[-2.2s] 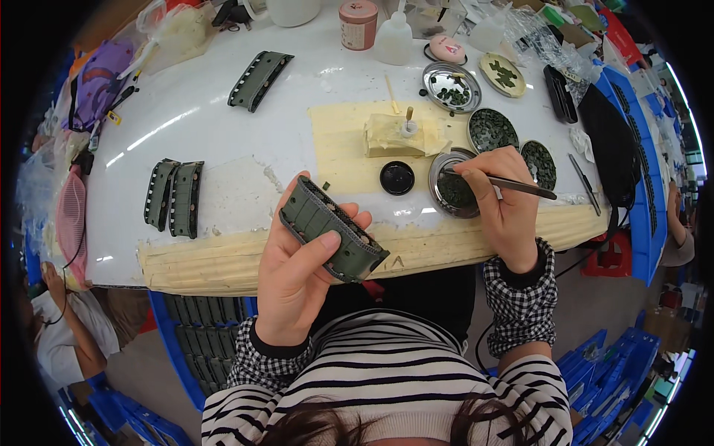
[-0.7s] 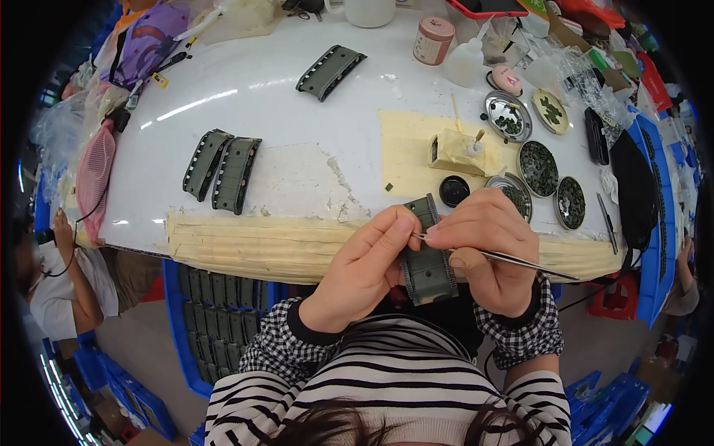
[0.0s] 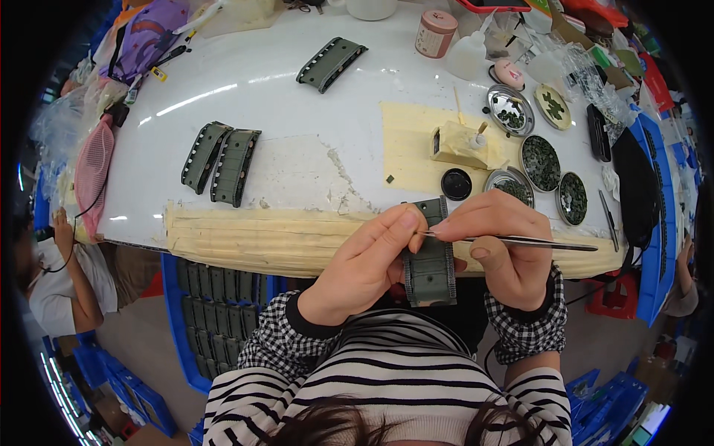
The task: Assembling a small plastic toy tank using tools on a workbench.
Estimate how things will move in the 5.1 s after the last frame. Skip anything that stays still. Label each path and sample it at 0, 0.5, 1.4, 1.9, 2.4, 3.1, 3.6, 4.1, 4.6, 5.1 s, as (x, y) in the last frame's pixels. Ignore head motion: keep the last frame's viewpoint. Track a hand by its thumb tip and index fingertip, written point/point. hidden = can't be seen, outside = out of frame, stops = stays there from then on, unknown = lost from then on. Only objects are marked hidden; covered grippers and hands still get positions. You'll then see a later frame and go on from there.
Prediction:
green toy tank hull: (428, 255) (427, 254) (370, 215) (361, 218) (360, 198) (362, 199) (362, 200) (368, 204) stops
metal tweezers: (513, 241) (510, 238) (517, 204) (515, 202) (498, 277) (485, 263) (482, 278) (479, 288) stops
left hand: (406, 207)/(415, 247) (409, 206)/(418, 246) (371, 211)/(369, 163) (351, 210)/(352, 175) (346, 185)/(350, 159) (351, 187)/(355, 161) (355, 193)/(354, 161) (362, 198)/(364, 166) stops
right hand: (453, 248)/(448, 229) (454, 244)/(445, 231) (483, 186)/(476, 185) (479, 188)/(475, 184) (450, 275)/(439, 251) (434, 258)/(423, 237) (427, 272)/(419, 250) (424, 291)/(422, 260) (424, 300)/(423, 257) (425, 304)/(424, 260)

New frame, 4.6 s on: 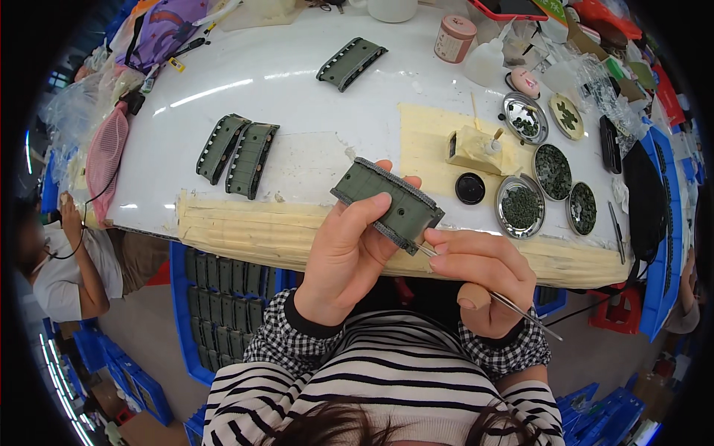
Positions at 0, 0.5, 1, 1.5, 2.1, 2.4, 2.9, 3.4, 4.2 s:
green toy tank hull: (387, 204) (387, 205) (385, 205) (385, 204) (381, 198) (379, 195) (384, 170) (388, 172) (453, 257)
metal tweezers: (491, 292) (490, 294) (488, 297) (487, 298) (487, 297) (533, 280) (536, 295) (526, 291) (539, 262)
right hand: (434, 300)/(436, 258) (435, 304)/(436, 260) (432, 304)/(435, 262) (456, 317)/(435, 266) (431, 302)/(433, 260) (554, 300)/(491, 252) (536, 326)/(494, 258) (511, 316)/(484, 255) (457, 304)/(526, 257)

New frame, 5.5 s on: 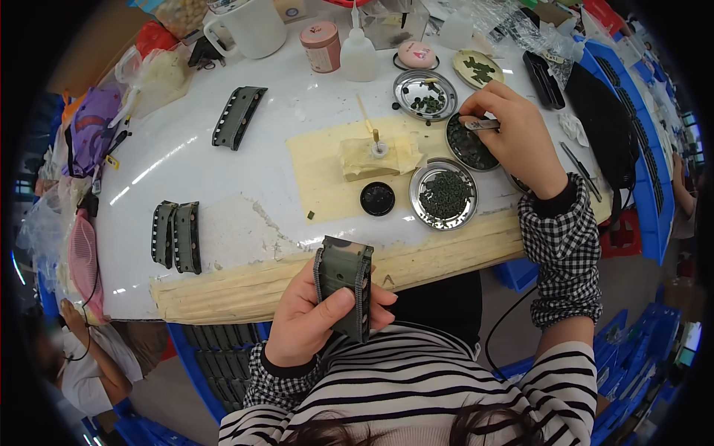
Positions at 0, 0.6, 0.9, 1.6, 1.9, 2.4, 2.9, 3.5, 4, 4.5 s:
green toy tank hull: (344, 284) (333, 275) (328, 277) (362, 267) (339, 263) (332, 267) (342, 279) (340, 280) (345, 280) (323, 278)
metal tweezers: (482, 125) (472, 127) (476, 123) (454, 319) (407, 330) (428, 320) (412, 305) (441, 298) (431, 312) (557, 177)
left hand: (342, 293)/(360, 262) (333, 276)/(345, 245) (330, 279)/(341, 246) (362, 254)/(383, 256) (344, 250)/(360, 254) (345, 272)/(356, 244) (345, 282)/(280, 225) (353, 289)/(276, 219) (353, 293)/(282, 226) (328, 281)/(294, 220)
right hand: (479, 123)/(472, 111) (475, 126)/(471, 117) (469, 125)/(472, 116) (410, 252)/(397, 248) (380, 272)/(355, 255) (372, 262)/(364, 251) (379, 251)/(371, 236) (378, 254)/(372, 240) (387, 265)/(369, 247) (536, 161)/(539, 158)

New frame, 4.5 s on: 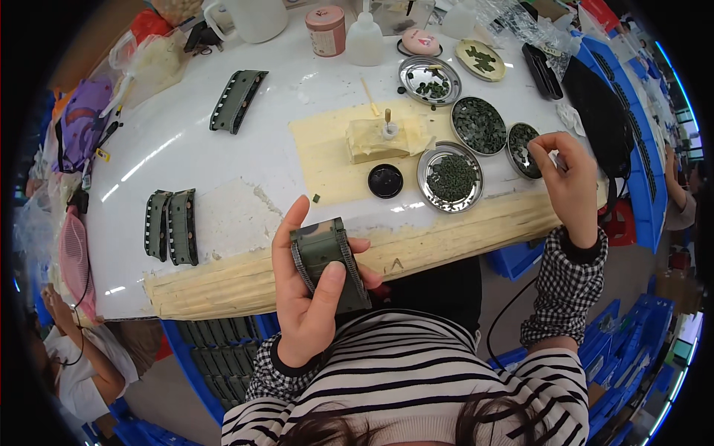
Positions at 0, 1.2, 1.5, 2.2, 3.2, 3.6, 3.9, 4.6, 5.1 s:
green toy tank hull: (329, 263) (340, 264) (340, 264) (345, 262) (327, 251) (326, 254) (327, 256) (338, 251) (319, 259)
metal tweezers: (557, 163) (536, 154) (535, 153) (552, 220) (409, 305) (416, 299) (389, 303) (388, 309) (474, 236)
left hand: (335, 265)/(297, 203) (345, 263)/(300, 198) (346, 264)/(286, 200) (341, 251)/(353, 235) (311, 243)/(338, 239) (329, 251)/(287, 194) (337, 264)/(285, 194) (353, 264)/(298, 194) (315, 256)/(306, 196)
right hand: (536, 147)/(539, 144) (533, 155)/(533, 148) (533, 152)/(534, 147) (483, 183)/(480, 170) (350, 248)/(339, 231) (361, 234)/(355, 221) (355, 247)/(333, 224) (349, 252)/(327, 230) (404, 197)/(405, 174)

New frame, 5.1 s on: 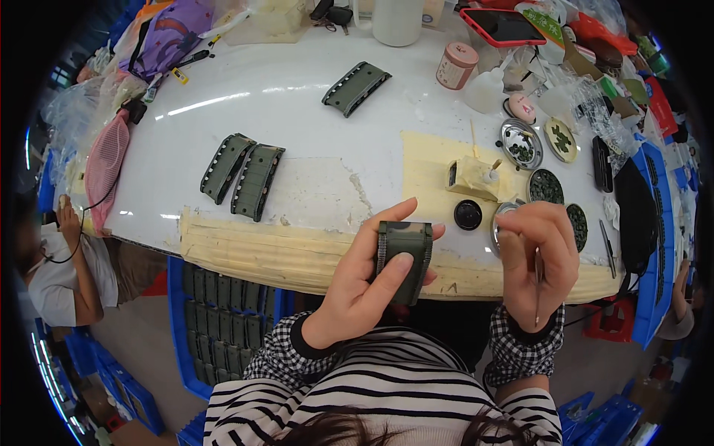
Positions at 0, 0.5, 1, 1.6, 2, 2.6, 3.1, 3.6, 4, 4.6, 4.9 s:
green toy tank hull: (403, 260) (403, 262) (410, 276) (410, 278) (409, 267) (413, 259) (411, 264) (403, 253) (375, 233) (323, 206) (297, 197)
metal tweezers: (539, 279) (519, 191) (546, 257) (535, 259) (564, 234) (544, 277) (523, 266) (555, 216) (515, 205) (554, 253) (559, 254)
thin glue needle with wooden handle: (495, 165) (495, 163) (490, 218) (474, 222) (522, 182) (486, 230) (467, 229) (514, 168) (492, 168) stops
left hand: (404, 256)/(407, 201) (388, 223)/(424, 214) (394, 227)/(442, 228) (395, 230)/(442, 232) (371, 216)/(429, 206) (431, 272)/(399, 187) (435, 277)/(397, 187) (416, 267)/(384, 185) (344, 216)/(385, 191) (357, 225)/(322, 178) (319, 208)/(292, 182)
right hand: (494, 233)/(506, 215) (497, 173)/(504, 160) (504, 216)/(492, 206) (488, 220)/(482, 212) (535, 181)/(533, 177) (497, 221)/(497, 207) (478, 220)/(473, 212) (527, 165)/(528, 163) (504, 177)/(501, 160) (540, 201)/(541, 191) (547, 205)/(545, 196)

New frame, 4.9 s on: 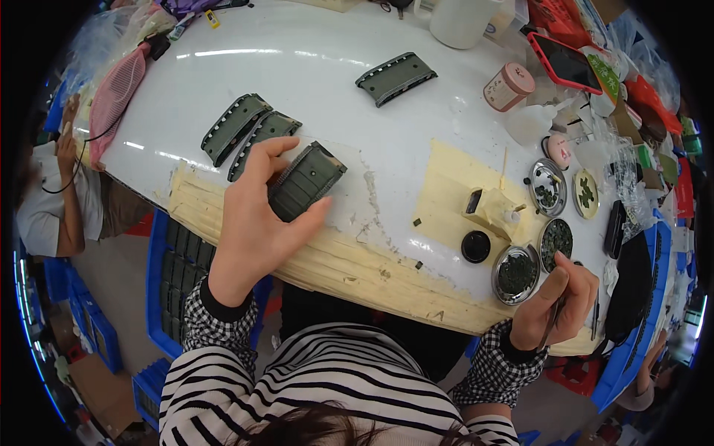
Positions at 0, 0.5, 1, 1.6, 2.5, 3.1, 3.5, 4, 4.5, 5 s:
green toy tank hull: (306, 182) (292, 162) stops
green toy tank hull: (396, 78) (396, 78) (399, 73) (422, 312) (377, 269) (400, 279) (399, 278) (404, 281) (438, 305) (431, 295)
metal tweezers: (554, 316) (553, 324) (549, 329) (466, 376) (530, 358) (553, 287) (558, 278) (558, 280) (530, 305) (517, 333)
left hand: (326, 199)/(304, 162) (307, 160)/(285, 124) (392, 90)/(383, 58) (398, 337)/(419, 282) (360, 254)/(390, 226) (401, 271)/(418, 244) (397, 270)/(412, 241) (402, 270)/(410, 220) (430, 266)/(445, 297) (425, 257)/(434, 287)
right hand: (559, 265)/(560, 254) (563, 273)/(563, 261) (559, 276)/(558, 264) (415, 337)/(464, 288) (547, 358)/(518, 324) (528, 267)/(530, 262) (544, 261)/(537, 256) (544, 261)/(538, 257) (510, 298)/(479, 292) (479, 329)/(475, 302)

